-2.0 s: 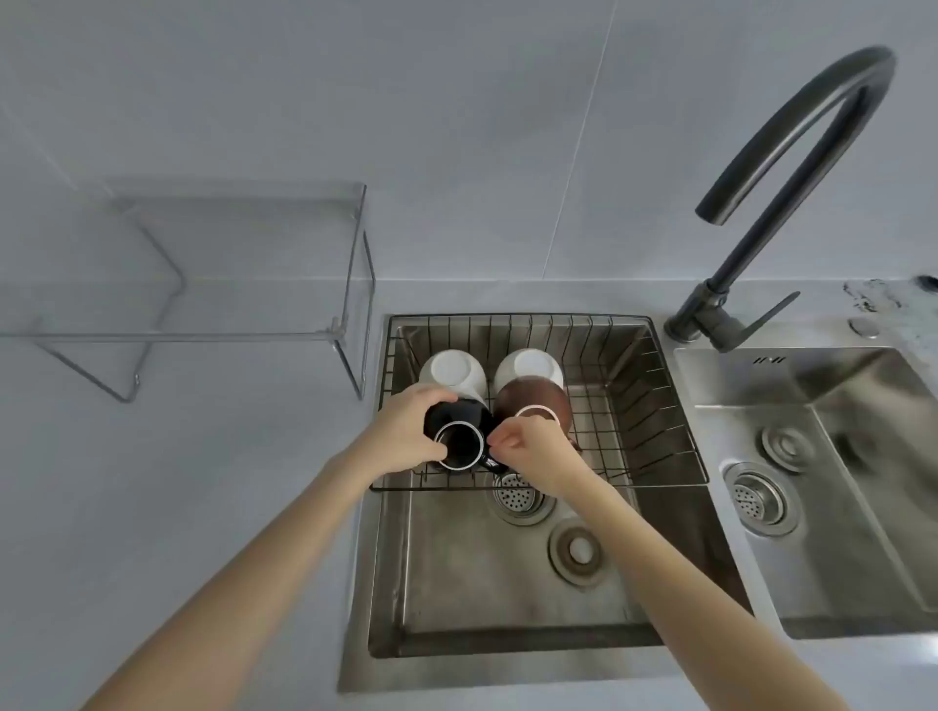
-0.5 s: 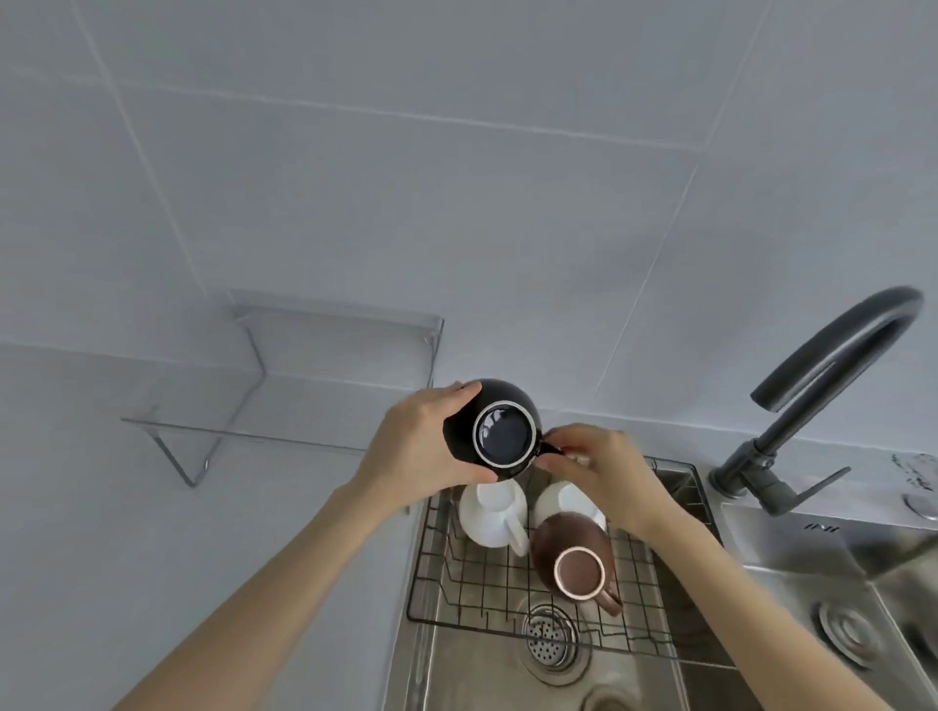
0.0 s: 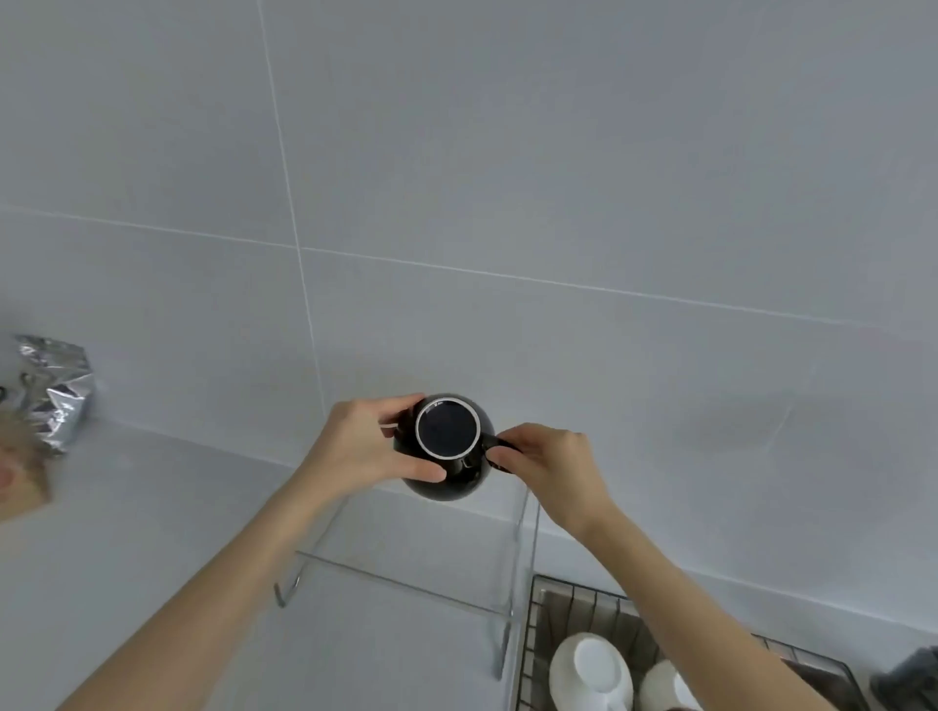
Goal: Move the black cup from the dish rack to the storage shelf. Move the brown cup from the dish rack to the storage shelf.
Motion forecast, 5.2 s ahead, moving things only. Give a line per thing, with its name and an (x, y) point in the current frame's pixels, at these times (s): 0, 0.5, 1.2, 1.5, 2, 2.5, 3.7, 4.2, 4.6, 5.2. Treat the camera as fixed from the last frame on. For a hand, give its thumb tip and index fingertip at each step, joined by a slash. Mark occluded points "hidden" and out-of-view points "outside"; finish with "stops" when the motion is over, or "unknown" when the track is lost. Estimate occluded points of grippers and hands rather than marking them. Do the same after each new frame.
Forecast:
black cup: (444, 446) (351, 434) (357, 434) stops
brown cup: outside outside outside outside outside outside (659, 625) (496, 482) (451, 457) (450, 455)
left hand: (441, 482)/(442, 400) (358, 444)/(353, 411) (364, 435)/(355, 415) (359, 439)/(347, 421) (612, 622)/(609, 564) outside (659, 687)/(629, 557) (501, 526)/(471, 445) (465, 486)/(446, 434) (464, 480)/(433, 437)
right hand: (493, 449)/(492, 454) (391, 421)/(384, 425) (392, 417)/(386, 426) (439, 411)/(425, 405) (669, 555)/(652, 553) outside (725, 648)/(717, 661) (542, 468)/(544, 472) (491, 449)/(483, 444) (495, 435)/(494, 426)

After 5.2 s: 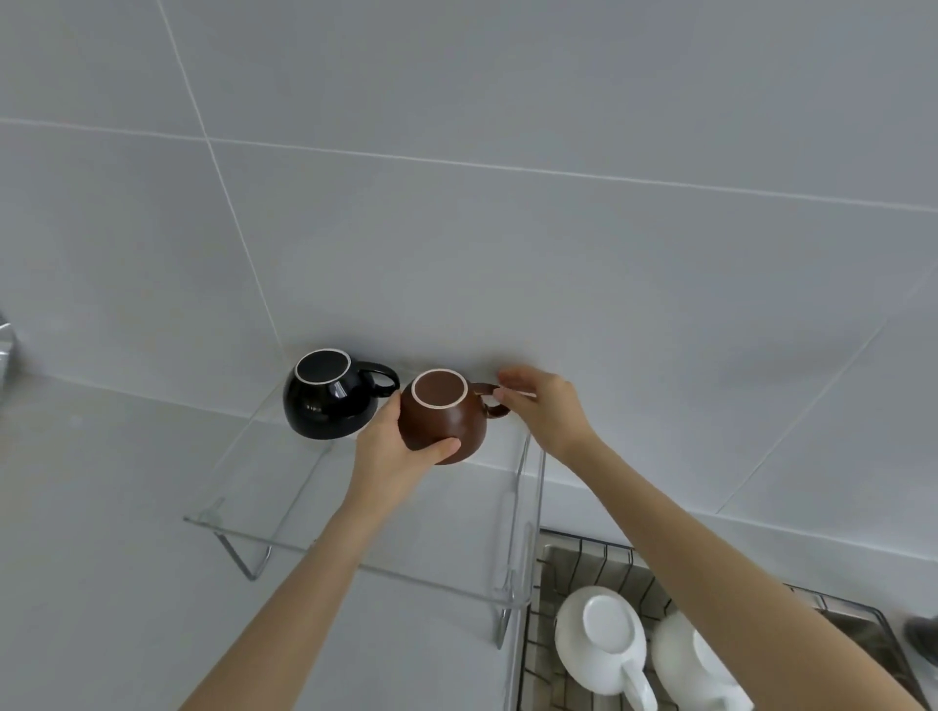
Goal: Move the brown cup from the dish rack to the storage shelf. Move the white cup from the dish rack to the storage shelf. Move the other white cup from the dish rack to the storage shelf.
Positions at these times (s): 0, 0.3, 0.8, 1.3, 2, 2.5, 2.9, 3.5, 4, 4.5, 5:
white cup: (601, 638) (601, 638) (596, 642) (597, 644) (599, 508) (360, 462) (280, 477) (275, 475) stops
white cup: (695, 661) (695, 661) (695, 661) (695, 661) (695, 661) (695, 661) (695, 661) (695, 661) (695, 661) (695, 661) (712, 673)
left hand: (461, 449)/(421, 395) (539, 477)/(523, 416) (613, 700)/(616, 603) (606, 697)/(606, 585) (653, 600)/(594, 452) (372, 529)/(325, 414) (281, 519)/(250, 443) (281, 517)/(254, 449) (286, 516)/(260, 450) (579, 588)/(558, 500) outside/(699, 621)
right hand: (499, 392)/(496, 379) (601, 454)/(587, 448) (654, 710)/(653, 702) (642, 693)/(640, 693) (704, 569)/(697, 563) (409, 470)/(407, 472) (323, 467)/(326, 466) (321, 465)/(321, 462) (321, 466)/(322, 461) (629, 532)/(612, 517) outside

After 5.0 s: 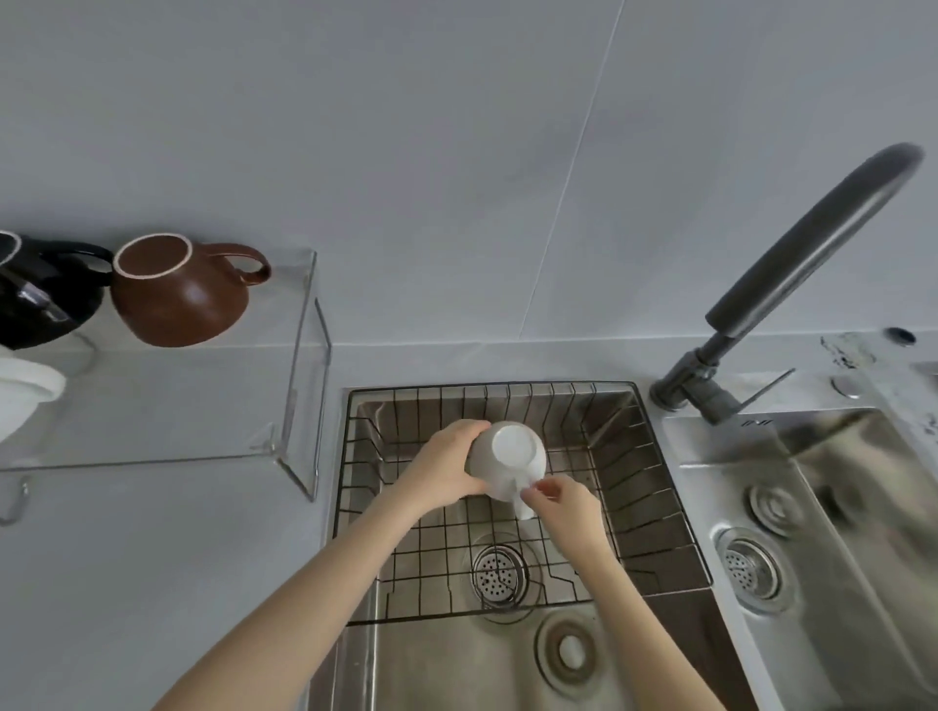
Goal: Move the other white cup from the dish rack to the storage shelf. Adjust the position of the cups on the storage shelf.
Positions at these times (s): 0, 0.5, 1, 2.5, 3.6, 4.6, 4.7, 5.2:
white cup: (507, 459) (515, 458) (473, 351) (147, 383) stops
left hand: (498, 487)/(492, 422) (507, 489)/(495, 421) (472, 386)/(437, 310) (137, 414)/(104, 348) (117, 421)/(101, 367) (168, 296)/(151, 254) (168, 299)/(159, 251) (155, 303)/(169, 244)
right hand: (523, 489)/(530, 491) (526, 487)/(532, 497) (521, 380)/(527, 370) (197, 384)/(192, 369) (199, 380)/(183, 362) (248, 263)/(234, 258) (249, 264)/(235, 263) (253, 279)/(250, 279)

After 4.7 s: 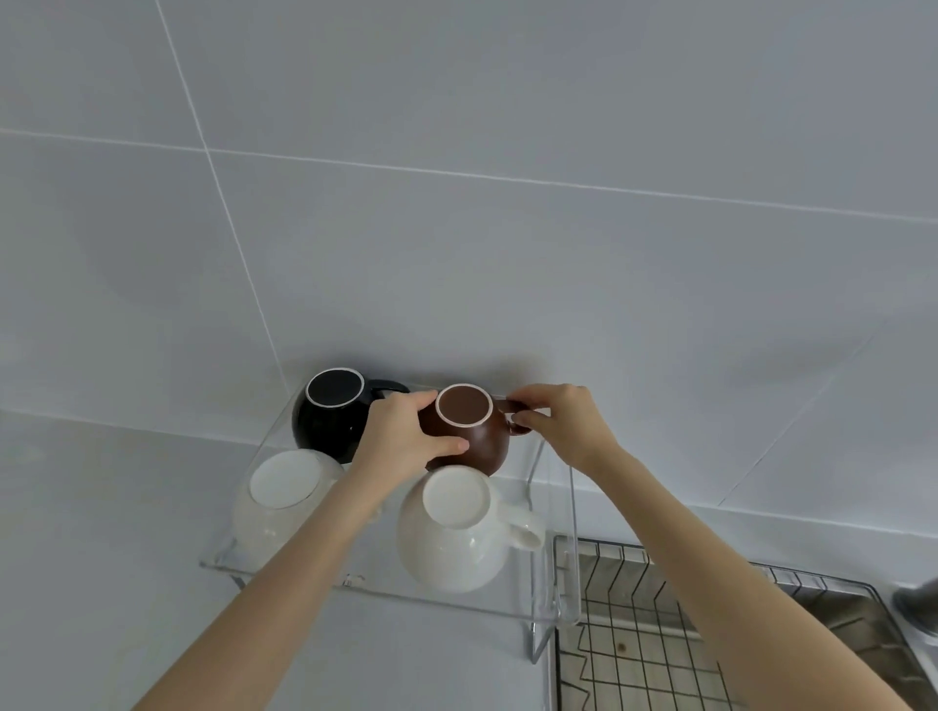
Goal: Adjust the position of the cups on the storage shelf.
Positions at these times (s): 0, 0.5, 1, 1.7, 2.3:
left hand: (470, 446)/(462, 401) (460, 449)/(470, 396) (463, 450)/(470, 388) (341, 432)/(313, 396) (318, 434)/(333, 390)
right hand: (523, 418)/(509, 415) (529, 433)/(522, 431) (529, 437)/(523, 432) (403, 396)/(393, 384) (405, 407)/(399, 404)

